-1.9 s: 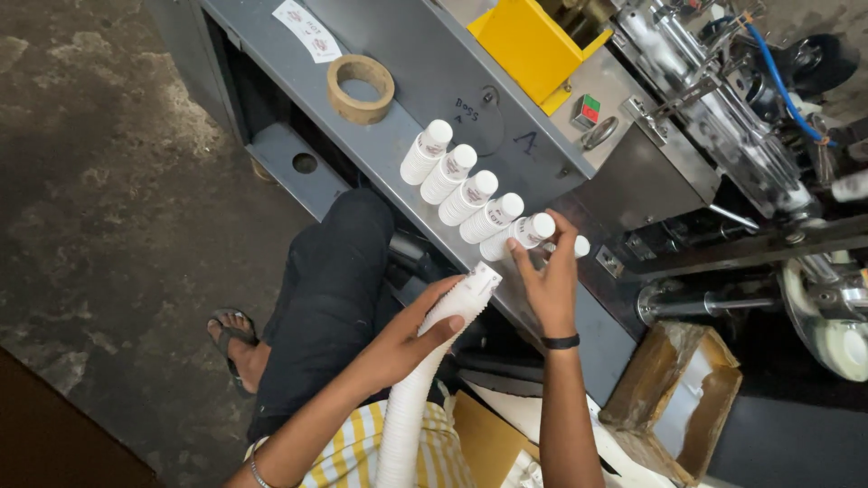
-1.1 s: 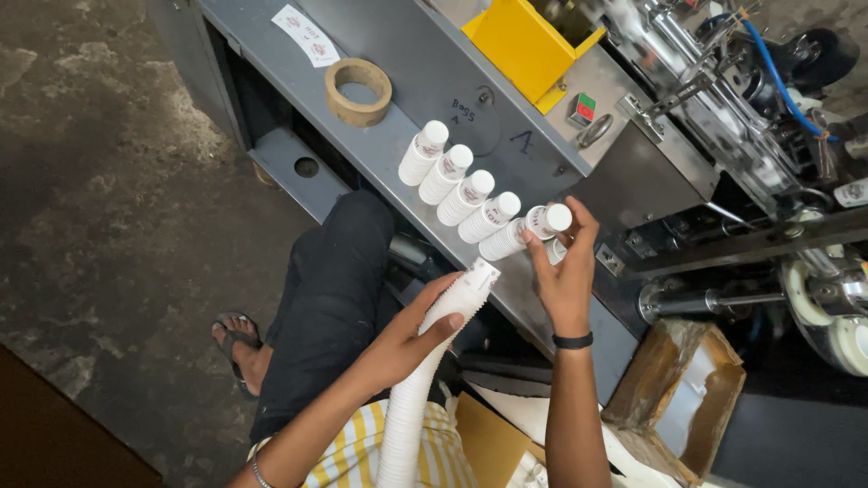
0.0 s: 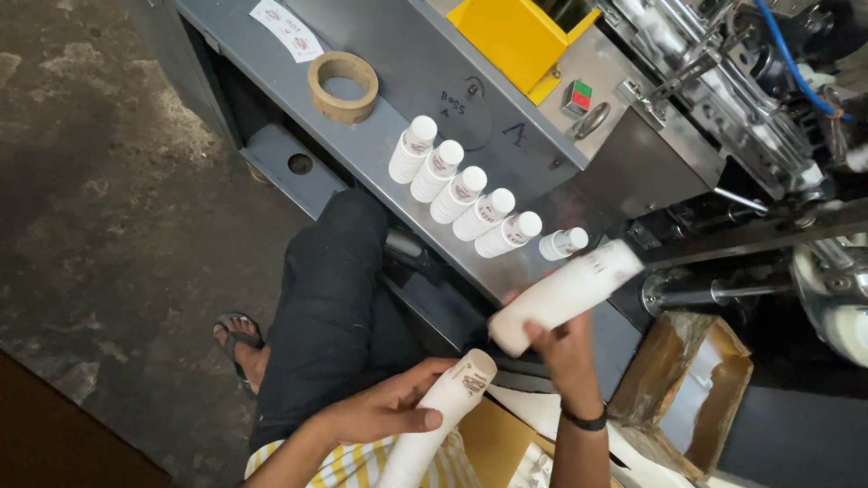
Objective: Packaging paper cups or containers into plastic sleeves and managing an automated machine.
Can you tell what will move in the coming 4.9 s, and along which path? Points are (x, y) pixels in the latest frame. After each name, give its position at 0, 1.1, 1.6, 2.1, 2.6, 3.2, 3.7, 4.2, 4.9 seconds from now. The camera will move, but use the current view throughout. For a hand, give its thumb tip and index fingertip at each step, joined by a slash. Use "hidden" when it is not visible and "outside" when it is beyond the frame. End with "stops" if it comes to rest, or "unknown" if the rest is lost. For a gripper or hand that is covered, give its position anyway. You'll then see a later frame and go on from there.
nested column of paper cups: (434, 418) (435, 417) (436, 410) (439, 411) (445, 418) (465, 400) (457, 368) (459, 364) (475, 340)
white paper cup stack: (566, 297) (539, 260) stops
short paper cup stack: (563, 244) hidden (596, 237) (627, 294) (524, 332) hidden hidden hidden hidden
white paper cup stack: hidden hidden hidden hidden hidden (555, 326) (549, 291) (553, 292) (547, 302)
left hand: (438, 418)/(464, 368) (442, 413)/(462, 367) (443, 409)/(460, 363) (443, 421)/(461, 369) (405, 480)/(438, 400) (463, 405)/(483, 363) (455, 383)/(465, 347) (458, 381)/(465, 351) (459, 336)/(469, 342)
right hand: (519, 331)/(527, 285) (543, 262)/(590, 235) (578, 240)/(615, 229) (609, 287)/(623, 280) (530, 333)/(499, 315) (555, 339)/(554, 290) (532, 297)/(570, 276) (566, 298)/(616, 277) (510, 346)/(543, 321)

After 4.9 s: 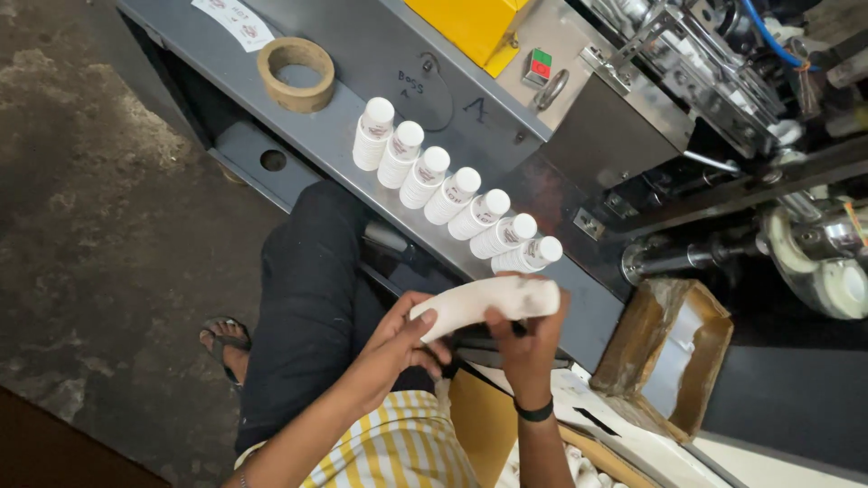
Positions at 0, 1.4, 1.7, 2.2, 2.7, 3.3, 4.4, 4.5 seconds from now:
nested column of paper cups: (448, 312) (454, 330) (440, 334) (449, 345) (564, 228) (543, 226) stops
white paper cup stack: (522, 297) (539, 280) (536, 282) (540, 293) stops
clear plastic sleeve: hidden hidden hidden hidden hidden hidden (464, 331) (446, 321)
left hand: (431, 309)/(443, 314) (436, 317)/(446, 331) (434, 323)/(438, 333) (428, 322)/(450, 312) (452, 370)/(455, 358) (434, 381)/(436, 364) (489, 351)/(491, 355) (467, 348)/(466, 351)
right hand: (484, 314)/(515, 285) (470, 334)/(508, 297) (556, 288)/(583, 278) (447, 354)/(470, 308) (563, 236)/(580, 220) (658, 408)/(670, 399) (513, 357)/(527, 353) (481, 340)/(503, 322)

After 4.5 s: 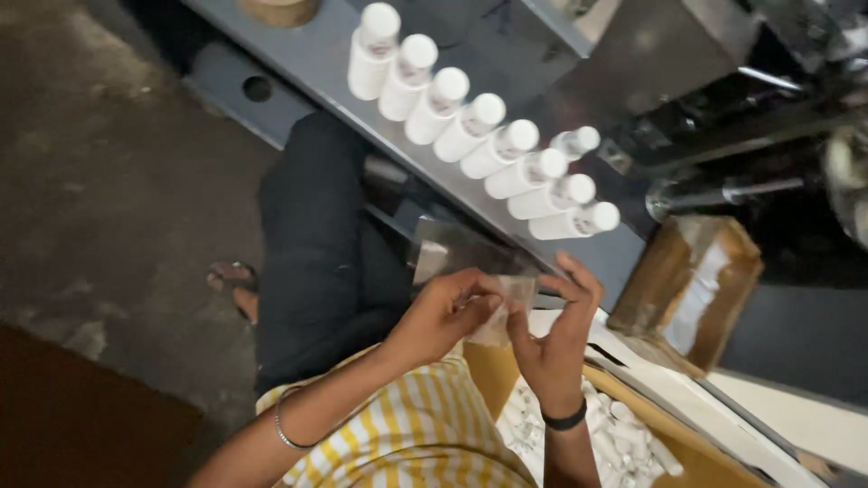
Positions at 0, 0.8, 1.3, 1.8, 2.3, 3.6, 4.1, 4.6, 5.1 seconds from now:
white paper cup stack: (574, 222) (574, 222) (574, 222) (574, 222) (560, 257) hidden hidden hidden hidden
clear plastic sleeve: (475, 274) (363, 250) (442, 295) (536, 288) (552, 272) (496, 326) hidden hidden hidden
clear plastic sleeve: hidden hidden hidden hidden hidden hidden (390, 241) (462, 293) (532, 245)
left hand: (498, 303)/(496, 305) (272, 201)/(280, 209) (443, 268)/(437, 266) (522, 297)/(537, 273) (511, 288)/(525, 265) (486, 339)/(487, 306) (328, 231)/(338, 239) (471, 279)/(459, 279) (501, 269)/(504, 257)
right hand: (514, 296)/(541, 277) (475, 290)/(470, 284) (464, 323)/(457, 321) (574, 304)/(580, 277) (544, 316)/(547, 295) (488, 348)/(497, 305) (502, 292)/(499, 284) (494, 311)/(484, 300) (549, 263)/(555, 254)

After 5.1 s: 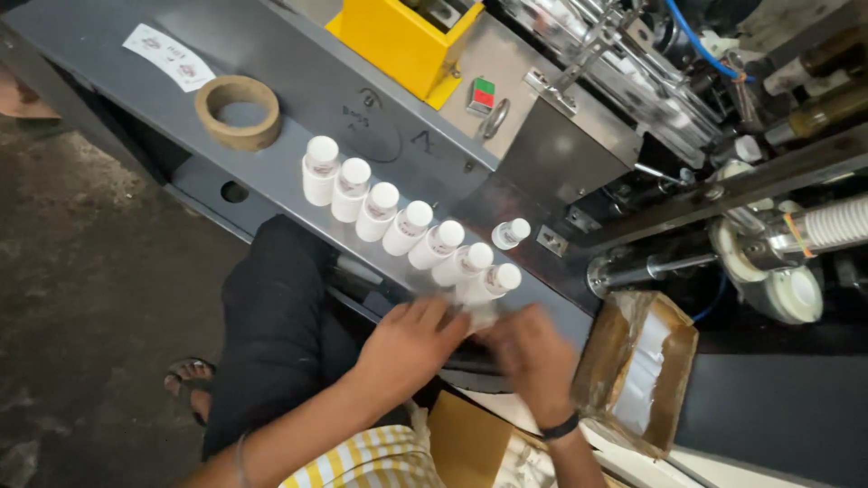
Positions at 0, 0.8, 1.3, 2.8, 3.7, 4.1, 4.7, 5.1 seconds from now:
white paper cup stack: (461, 264) (461, 264) (461, 264) (461, 264) (461, 264) (461, 264) (481, 286) (478, 295)
white paper cup stack: (488, 285) (488, 387) (392, 386) hidden hidden hidden hidden hidden
clear plastic sleeve: (477, 323) (423, 412) (413, 354) hidden hidden hidden hidden hidden
clear plastic sleeve: hidden hidden hidden (398, 352) (470, 306) (480, 281) stops
left hand: (451, 345)/(453, 333) (444, 365)/(438, 351) (423, 360)/(430, 325) (385, 364)/(382, 366) (448, 323)/(447, 313) (446, 319)/(457, 308) (459, 330)/(474, 309) (444, 330)/(453, 317)
right hand: (495, 340)/(498, 330) (401, 409)/(409, 401) (439, 356)/(433, 343) (443, 365)/(450, 359) (478, 316)/(487, 309) (495, 306)/(496, 286) (496, 310)/(503, 289) (489, 314)/(492, 300)

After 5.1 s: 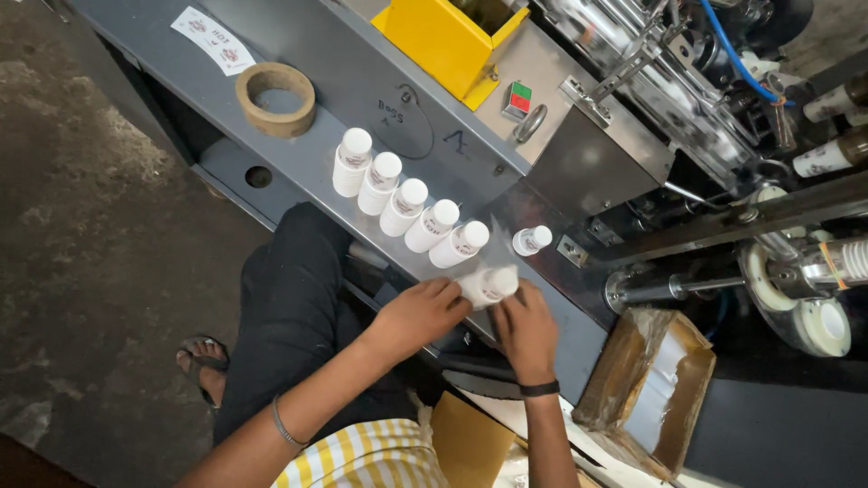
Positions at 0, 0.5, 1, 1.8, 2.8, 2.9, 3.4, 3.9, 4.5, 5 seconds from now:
white paper cup stack: (487, 286) (501, 387) (435, 384) hidden hidden hidden hidden hidden hidden hidden
clear plastic sleeve: (488, 278) (407, 389) (428, 378) hidden hidden hidden hidden hidden hidden hidden
white paper cup stack: hidden hidden outside outside (444, 297) (427, 310) (530, 288) (489, 264) stops
left hand: (451, 320)/(461, 308) (439, 355)/(435, 338) (442, 363)/(450, 328) (421, 411)/(418, 398) (369, 293)/(380, 239) (367, 279)/(370, 240) (432, 325)/(430, 314) (426, 331)/(418, 318) (425, 329)/(418, 318) (408, 316)/(417, 309)
right hand: (497, 305)/(500, 291) (399, 394)/(410, 388) (457, 374)/(459, 353) (867, 385)/outside (482, 369)/(485, 311) (466, 358)/(486, 296) (475, 319)/(520, 270) (478, 278)/(516, 246) (496, 267)/(534, 232) (466, 322)/(490, 285)

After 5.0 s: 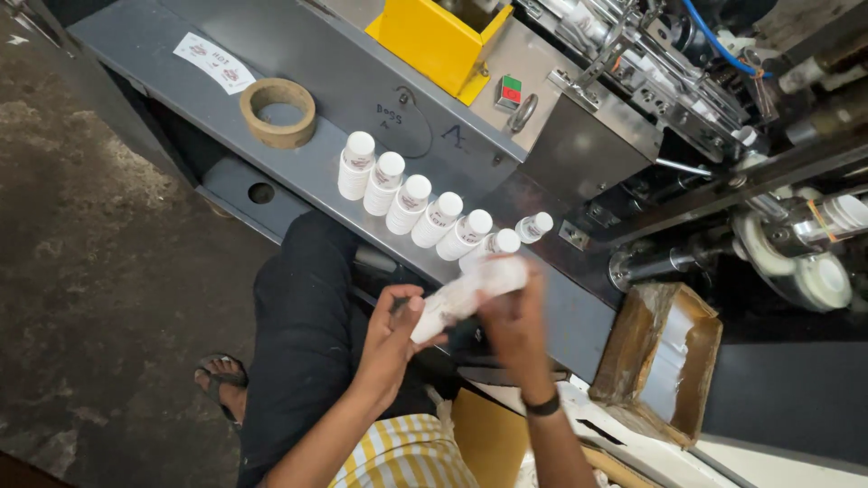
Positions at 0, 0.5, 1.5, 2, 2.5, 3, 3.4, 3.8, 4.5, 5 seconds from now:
white paper cup stack: (488, 249) (488, 249) (511, 250) (483, 264) (483, 264) (495, 264) (493, 257) stops
clear plastic sleeve: hidden hidden hidden hidden hidden hidden hidden (663, 400) (450, 316) (422, 348)
left hand: (416, 299)/(424, 294) (420, 306)/(439, 320) (430, 327)/(429, 333) (431, 331)/(428, 337) (430, 334)/(428, 340) (431, 338)/(430, 342) (422, 338)/(422, 341) (425, 350)/(426, 352) (418, 317)/(421, 317) (416, 345)/(396, 318)
right hand: (473, 300)/(493, 263) (548, 222)/(571, 211) (492, 259)/(537, 221) (507, 267)/(560, 236) (490, 294)/(513, 267) (480, 277)/(505, 252) (631, 349)/(640, 336) (679, 394)/(680, 394) (468, 303)/(484, 298) (461, 325)/(460, 320)

